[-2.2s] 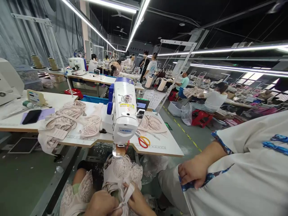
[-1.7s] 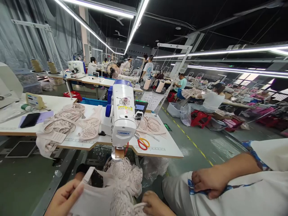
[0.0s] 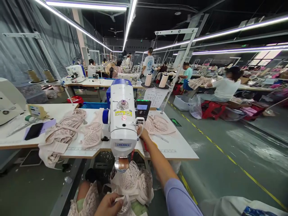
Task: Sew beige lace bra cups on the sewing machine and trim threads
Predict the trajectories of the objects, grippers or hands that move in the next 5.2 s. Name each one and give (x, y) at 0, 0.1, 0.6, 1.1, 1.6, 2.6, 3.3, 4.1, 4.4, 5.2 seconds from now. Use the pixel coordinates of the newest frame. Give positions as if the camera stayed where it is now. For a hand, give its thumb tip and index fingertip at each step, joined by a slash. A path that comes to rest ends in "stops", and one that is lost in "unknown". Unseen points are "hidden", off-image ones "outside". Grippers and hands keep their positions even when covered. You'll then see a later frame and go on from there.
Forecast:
beige lace bra: (123, 205) (123, 207) (125, 212) (125, 212) (123, 212) (126, 213) (126, 209) (126, 199) (128, 200) (128, 185)
left hand: (125, 197)/(118, 207) (125, 198)/(117, 207) (124, 195)/(115, 205) (124, 198)/(116, 209) (122, 198)/(114, 207) (124, 199)/(116, 208) (123, 199)/(121, 204) (126, 189)/(121, 202) (128, 192)/(124, 205) (123, 172)/(126, 167)

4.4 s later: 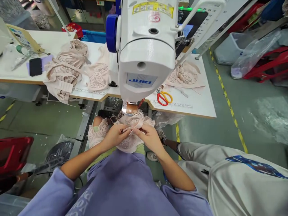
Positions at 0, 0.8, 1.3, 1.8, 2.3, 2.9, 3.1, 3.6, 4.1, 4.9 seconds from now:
beige lace bra: (130, 135) (132, 126) (131, 126) (132, 124) (132, 123) (132, 123) (132, 122) (133, 119) (133, 118) (138, 118)
left hand: (131, 130)/(127, 137) (128, 115)/(132, 112) (130, 117)/(134, 113) (131, 111)/(134, 109) (130, 110)/(134, 108) (130, 110)/(134, 108) (129, 111)/(133, 108) (124, 111)/(128, 110) (124, 113)/(126, 108) (135, 120)/(135, 109)
right hand: (133, 129)/(130, 129) (139, 100)/(140, 102) (135, 97)/(135, 96) (136, 98)/(134, 95) (135, 96)/(134, 98) (135, 96)/(137, 100) (134, 96)/(135, 99) (133, 95)/(135, 98) (135, 95)/(136, 98) (136, 96)/(134, 96)

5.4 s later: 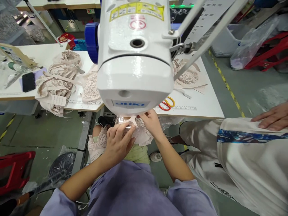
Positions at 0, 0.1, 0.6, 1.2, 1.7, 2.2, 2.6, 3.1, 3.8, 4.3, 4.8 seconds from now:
beige lace bra: (139, 131) (140, 132) (141, 133) (141, 134) (139, 133) (139, 132) (139, 131) (139, 131) (130, 130) stops
left hand: (132, 137)/(134, 126) (132, 138)/(134, 127) (134, 136)/(137, 126) (134, 136)/(137, 126) (132, 132)/(133, 121) (132, 131)/(133, 120) (132, 131)/(133, 120) (132, 131)/(133, 120) (122, 122)/(120, 117) (127, 126)/(117, 118) (126, 127)/(116, 120)
right hand: (137, 109)/(138, 112) (138, 110)/(139, 112) (136, 108)/(136, 108) (134, 108)/(135, 108) (133, 106)/(133, 107) (134, 104)/(133, 104) (133, 104)/(132, 104) (134, 104)/(135, 106) (139, 112)/(138, 112) (136, 120)/(137, 118) (134, 121)/(136, 116)

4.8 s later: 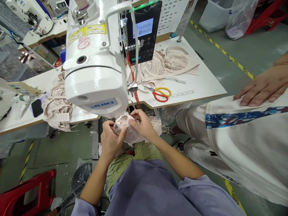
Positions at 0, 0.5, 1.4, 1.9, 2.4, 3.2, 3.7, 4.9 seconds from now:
beige lace bra: (130, 130) (138, 145) (126, 148) (129, 152) (131, 148) (121, 149) (119, 145) (126, 145)
left hand: (124, 128)/(113, 123) (124, 139)/(126, 139) (64, 131)/(68, 136) (127, 150)/(126, 158) unknown
right hand: (128, 120)/(131, 115) (138, 134)/(137, 136) (149, 142)/(150, 141) (128, 147)/(129, 145) (136, 135)/(138, 138) (127, 158)/(128, 155) (132, 149)/(131, 149) (136, 151)/(136, 154)

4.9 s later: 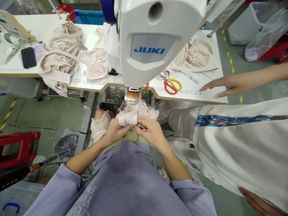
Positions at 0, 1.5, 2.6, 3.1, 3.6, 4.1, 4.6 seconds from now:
beige lace bra: (129, 119) (128, 117) (127, 115) (122, 102) stops
right hand: (137, 127)/(136, 129) (135, 125)/(135, 122) (137, 114)/(135, 114) (139, 96)/(141, 100) (136, 97)/(134, 95) (138, 96)/(137, 97) (141, 100)/(133, 99)

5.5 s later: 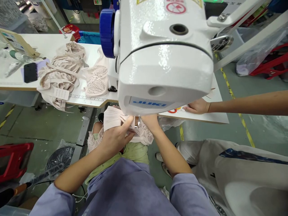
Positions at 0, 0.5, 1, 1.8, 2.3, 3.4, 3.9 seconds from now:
beige lace bra: (122, 122) (122, 122) (124, 123) (128, 126) (140, 146) (132, 144) (135, 137)
red and yellow scissors: (174, 110) (174, 110) (174, 110) (174, 110) (174, 110) (174, 110) (176, 104)
left hand: (132, 132)/(131, 118) (132, 132)/(130, 118) (133, 134)/(131, 117) (133, 135)/(121, 114) (144, 172)/(143, 148) (131, 143)/(131, 149) (128, 134)/(124, 142)

